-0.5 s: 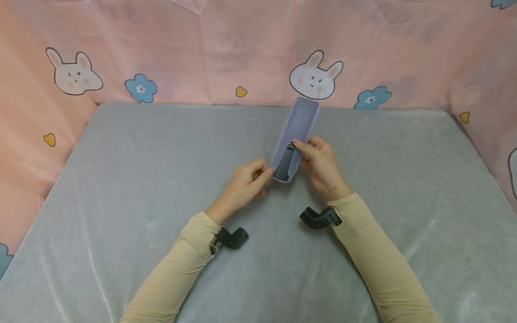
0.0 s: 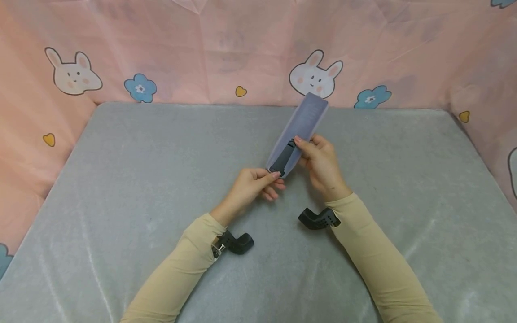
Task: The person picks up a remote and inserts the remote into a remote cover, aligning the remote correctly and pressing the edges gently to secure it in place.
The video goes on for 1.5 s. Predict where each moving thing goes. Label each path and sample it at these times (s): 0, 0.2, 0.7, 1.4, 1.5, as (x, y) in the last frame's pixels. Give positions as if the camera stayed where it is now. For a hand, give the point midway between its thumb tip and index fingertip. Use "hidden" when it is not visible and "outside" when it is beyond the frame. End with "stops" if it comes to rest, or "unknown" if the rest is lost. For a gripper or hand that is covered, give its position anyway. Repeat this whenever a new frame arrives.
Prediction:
left hand: (288, 179) (288, 179) (290, 182) (279, 175) (275, 171)

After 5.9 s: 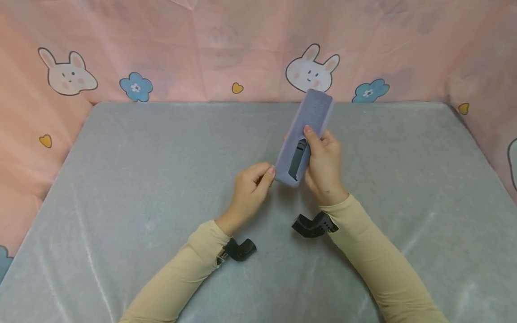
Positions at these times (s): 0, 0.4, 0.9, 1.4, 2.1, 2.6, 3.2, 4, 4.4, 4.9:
remote in translucent purple cover: (304, 138) (298, 140) (300, 135) (298, 137) (298, 137) (295, 140) (291, 144) (299, 141) (300, 138) (291, 139)
left hand: (278, 177) (283, 183) (285, 180) (294, 178) (281, 186) (281, 185) (284, 178) (285, 182) (290, 182) (299, 185)
right hand: (311, 124) (304, 126) (302, 124) (302, 125) (302, 127) (298, 132) (296, 132) (308, 126) (305, 125) (298, 131)

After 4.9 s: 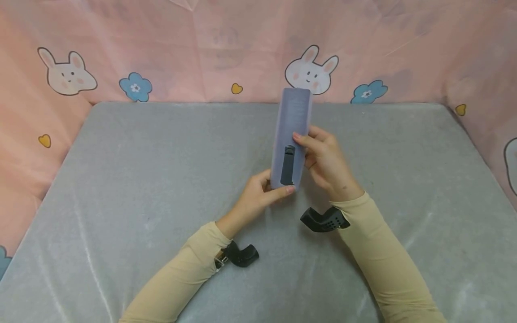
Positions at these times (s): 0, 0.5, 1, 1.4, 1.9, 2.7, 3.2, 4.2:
remote in translucent purple cover: (291, 139) (286, 143) (293, 148) (297, 154) (288, 146) (286, 153) (282, 156) (286, 164)
left hand: (298, 185) (295, 170) (298, 173) (300, 180) (294, 174) (293, 179) (293, 174) (300, 179)
right hand: (297, 131) (291, 135) (306, 120) (307, 121) (301, 126) (297, 131) (298, 132) (310, 127)

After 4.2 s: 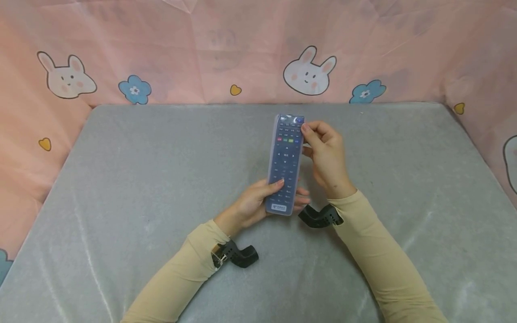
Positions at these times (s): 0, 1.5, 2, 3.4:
remote in translucent purple cover: (285, 165) (250, 153) (251, 158) (266, 158)
left hand: (300, 180) (263, 153) (266, 154) (268, 169)
right hand: (308, 127) (270, 171) (268, 176) (280, 173)

